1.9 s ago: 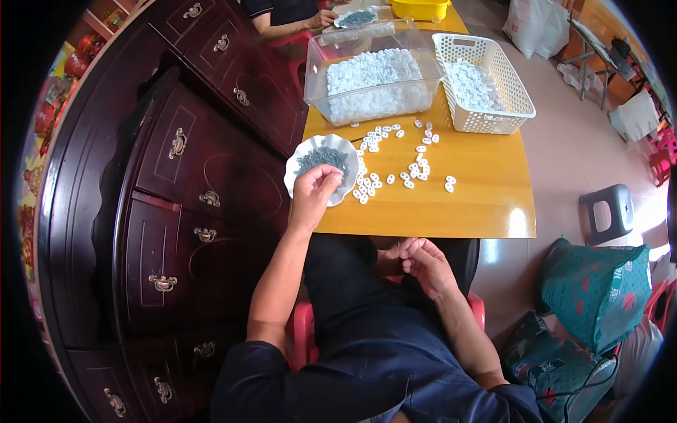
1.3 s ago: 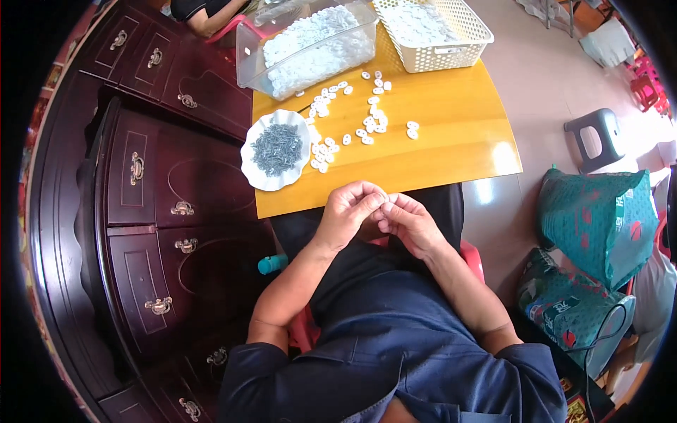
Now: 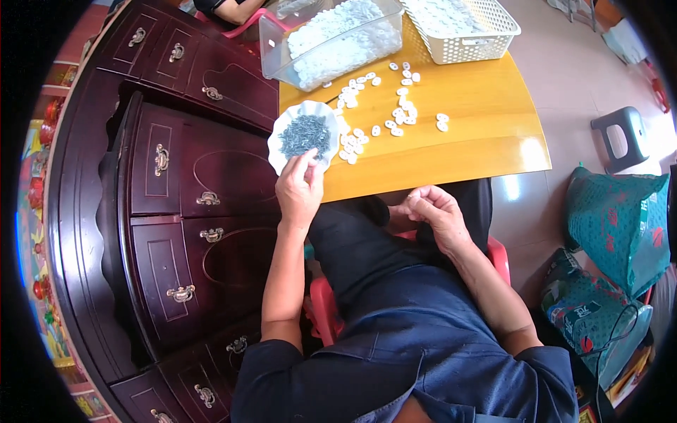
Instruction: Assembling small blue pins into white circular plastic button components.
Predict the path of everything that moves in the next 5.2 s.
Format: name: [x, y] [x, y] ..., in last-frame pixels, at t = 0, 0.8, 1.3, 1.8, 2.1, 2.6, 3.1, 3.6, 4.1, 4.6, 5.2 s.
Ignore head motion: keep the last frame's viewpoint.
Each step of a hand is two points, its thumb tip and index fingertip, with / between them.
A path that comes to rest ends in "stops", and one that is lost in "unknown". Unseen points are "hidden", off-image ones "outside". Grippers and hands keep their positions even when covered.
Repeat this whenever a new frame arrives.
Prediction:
white oval plastic button piece: [376, 130] [376, 130] [376, 130] [376, 130] [376, 130] [376, 130] [376, 130] [376, 130] [376, 130] [381, 125] [400, 160]
white plastic button base: hidden hidden [408, 200] [408, 198] [408, 200] [408, 201] [409, 202] [417, 191] stops
small blue-grey pin: [316, 157] [400, 199] [404, 197] [404, 197] [404, 198] [405, 200] [407, 201] [413, 189] [410, 191] [410, 191] [415, 189]
left hand: [316, 165]/[316, 154] [395, 199]/[393, 198] [397, 198]/[396, 196] [398, 196]/[397, 194] [398, 199]/[397, 197] [399, 198]/[398, 198] [399, 200]/[399, 200] [369, 143]/[365, 138] [371, 130]/[367, 131] [379, 124]/[375, 122] [397, 160]/[396, 156]
right hand: [415, 198]/[413, 203] [413, 196]/[408, 198] [414, 196]/[409, 196] [413, 198]/[408, 195] [412, 199]/[408, 197] [410, 202]/[407, 199] [411, 203]/[409, 200] [420, 191]/[417, 190] stops

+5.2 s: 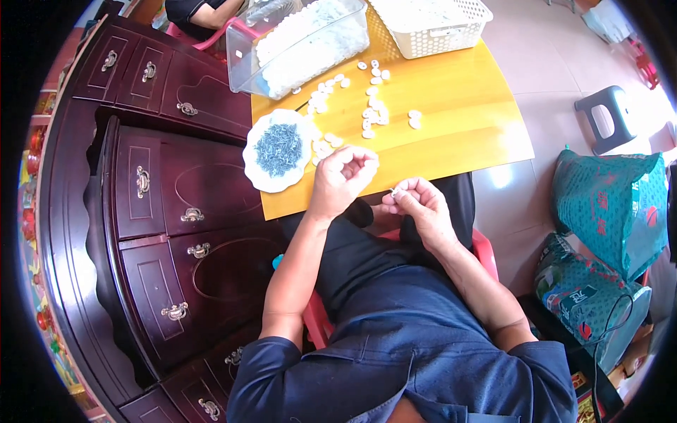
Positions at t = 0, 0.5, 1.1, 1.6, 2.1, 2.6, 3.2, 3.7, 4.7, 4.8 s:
white oval plastic button piece: [372, 164] hidden hidden hidden [370, 181] [371, 186] [382, 192] [383, 191] [386, 196] [386, 197]
left hand: [371, 164]/[370, 159] [350, 167]/[355, 160] [375, 193]/[378, 180] [377, 191]/[380, 180] [366, 181]/[369, 172] [370, 185]/[375, 182] [378, 193]/[386, 185] stops

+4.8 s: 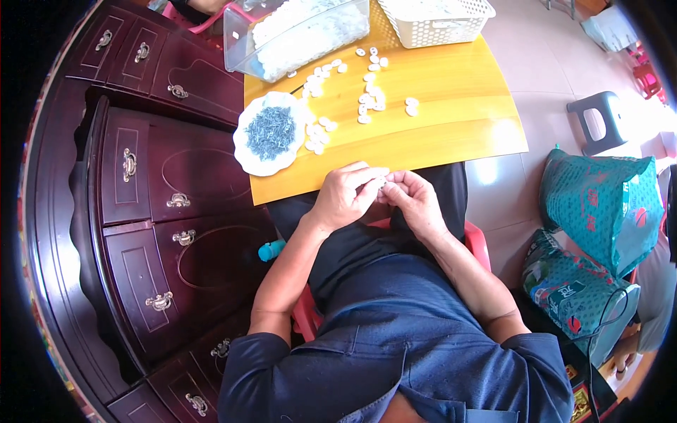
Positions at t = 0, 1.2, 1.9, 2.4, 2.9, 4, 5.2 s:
white oval plastic button piece: [382, 181] [385, 185] [387, 181] [386, 182] [386, 180] [393, 174] [382, 184]
white plastic button base: hidden [386, 186] [388, 182] [386, 183] [387, 181] [394, 175] [383, 185]
left hand: [376, 179]/[384, 172] [389, 193]/[391, 173] [389, 192]/[389, 168] [386, 190]/[390, 172] [389, 192]/[391, 168] [394, 182]/[389, 191] [385, 190]/[388, 176]
right hand: [388, 184]/[383, 183] [396, 179]/[387, 183] [399, 176]/[388, 180] [396, 177]/[387, 183] [396, 176]/[386, 181] [403, 172]/[392, 178] [391, 181]/[384, 188]

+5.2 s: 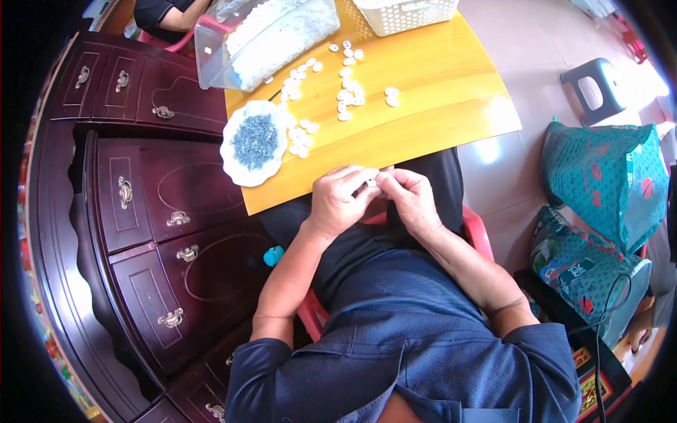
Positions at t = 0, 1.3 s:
left hand: [375, 187]/[376, 174] [362, 86]/[363, 86]

